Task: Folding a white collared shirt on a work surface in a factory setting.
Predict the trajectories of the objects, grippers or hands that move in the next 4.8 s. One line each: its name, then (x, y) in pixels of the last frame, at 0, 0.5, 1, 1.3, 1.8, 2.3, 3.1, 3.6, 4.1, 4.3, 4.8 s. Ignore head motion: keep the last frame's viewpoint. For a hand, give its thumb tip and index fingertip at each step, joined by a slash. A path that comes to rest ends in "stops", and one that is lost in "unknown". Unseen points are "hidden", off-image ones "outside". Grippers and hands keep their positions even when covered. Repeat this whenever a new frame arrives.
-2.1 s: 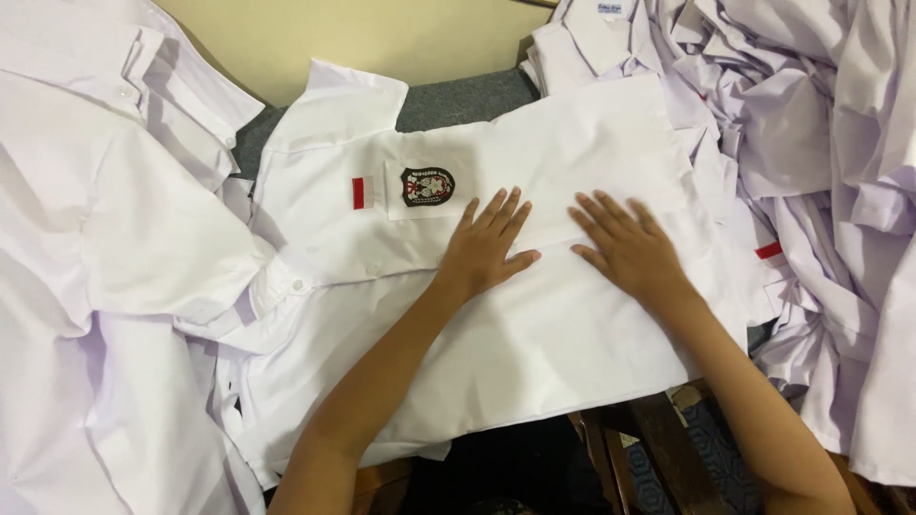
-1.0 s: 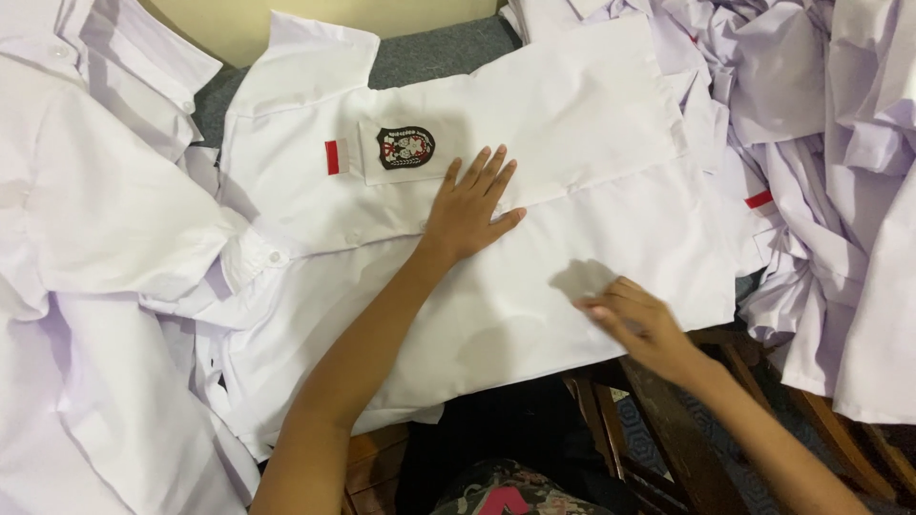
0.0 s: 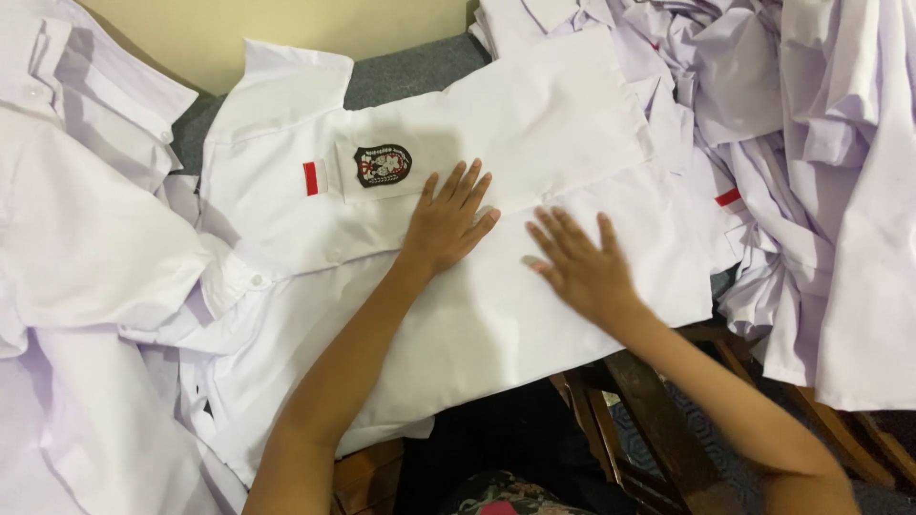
left hand: (497, 216)/(489, 177) (528, 209)/(526, 187) (542, 195)/(540, 191) (543, 190)/(544, 191) (545, 192)/(541, 194) (541, 181)/(543, 183) (540, 178)/(542, 184) (541, 177)/(542, 182) (537, 176)/(539, 187) (534, 173)/(538, 186) (540, 192)/(542, 186)
right hand: (532, 267)/(529, 222) (596, 205)/(586, 194) (562, 188)/(563, 188) (561, 186)/(563, 186) (565, 199)/(560, 195) (556, 207)/(554, 199) (546, 199)/(556, 192) (551, 197)/(555, 193) (550, 194)/(554, 194) (550, 191)/(556, 187) (548, 190)/(551, 185)

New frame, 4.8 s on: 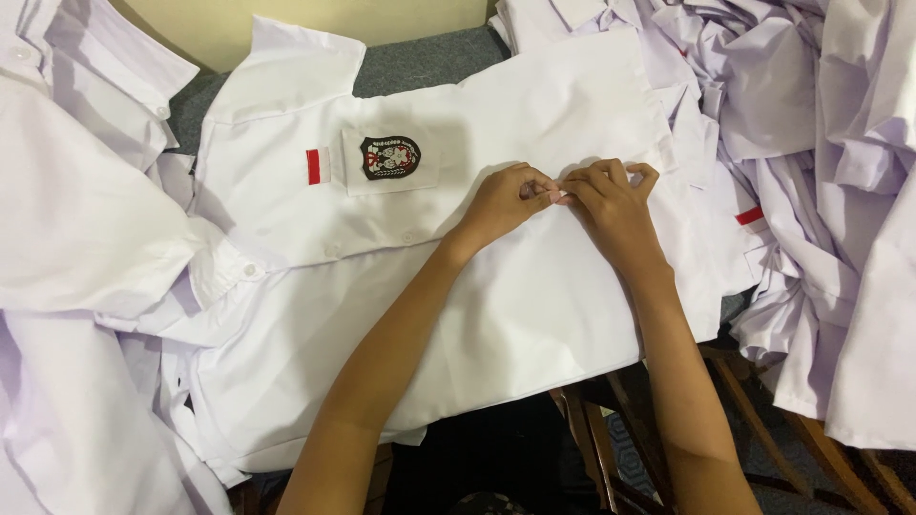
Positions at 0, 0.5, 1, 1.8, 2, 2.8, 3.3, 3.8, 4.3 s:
left hand: (553, 196)/(555, 190) (550, 197)/(553, 191) (551, 207)/(550, 200) (548, 200)/(543, 197) (544, 200)/(539, 197) (552, 199)/(543, 188) (551, 198)/(543, 190) (559, 200)/(542, 208) (556, 198)/(537, 182)
right hand: (561, 195)/(564, 190) (563, 192)/(571, 191) (563, 195)/(569, 196) (567, 192)/(571, 195) (561, 192)/(560, 198) (569, 184)/(565, 195) (566, 186)/(567, 191) (620, 195)/(617, 181) (666, 190)/(682, 190)

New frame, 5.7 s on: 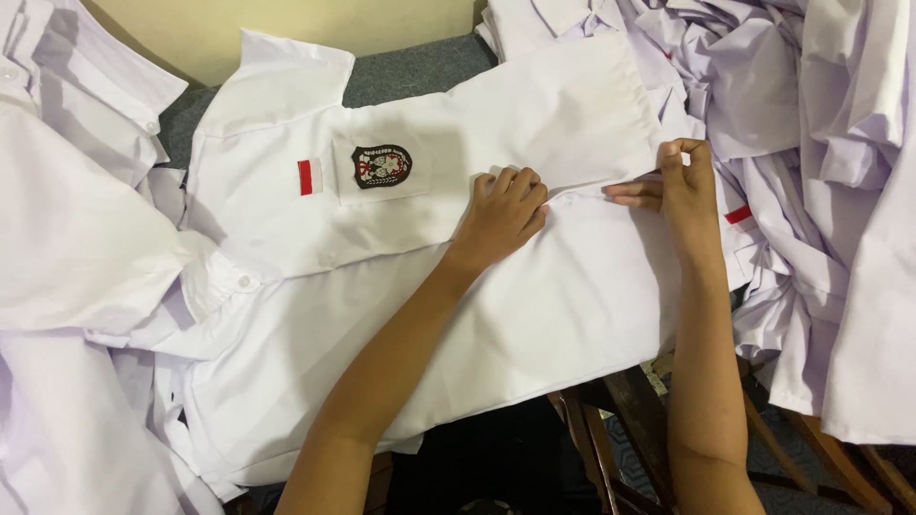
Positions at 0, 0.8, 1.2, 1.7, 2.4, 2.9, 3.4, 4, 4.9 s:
right hand: (674, 147)/(666, 148) (621, 189)/(619, 186) (664, 159)/(667, 161) (647, 190)/(639, 185) (621, 178)/(629, 179) (622, 167)/(628, 173) (711, 145)/(707, 147) (677, 144)/(679, 154) (688, 142)/(677, 152)

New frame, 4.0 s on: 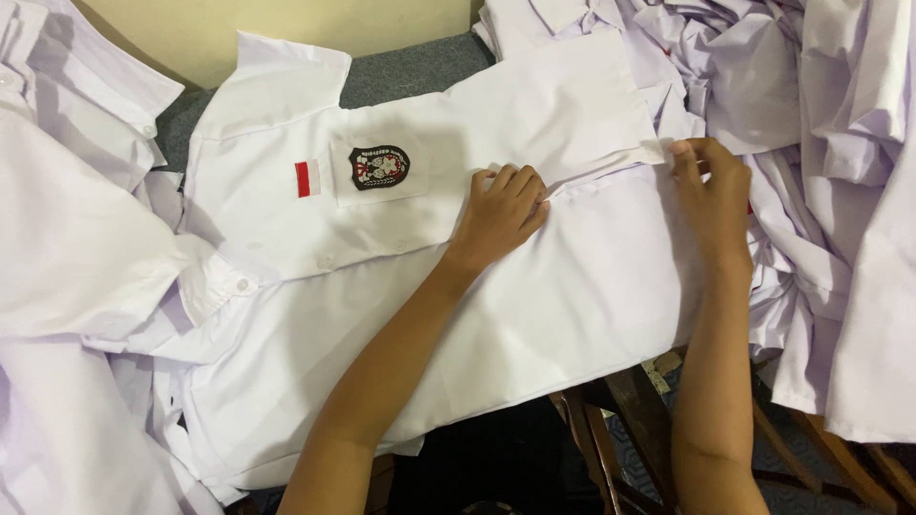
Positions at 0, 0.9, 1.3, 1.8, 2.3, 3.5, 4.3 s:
white collared shirt with pocket badge: (431, 243) (431, 244) (430, 242) (431, 244) (431, 245) (440, 262) (466, 266)
left hand: (542, 197)/(533, 199) (541, 216)/(532, 218) (542, 210)/(534, 211) (539, 210)/(534, 211) (530, 199)/(530, 182) (274, 433)/(254, 405) (236, 447)/(219, 451)
right hand: (674, 140)/(676, 151) (685, 138)/(674, 148) (707, 139)/(689, 149) (686, 149)/(685, 151) (651, 158)/(663, 170) (657, 156)/(673, 156) (735, 159)/(747, 163)

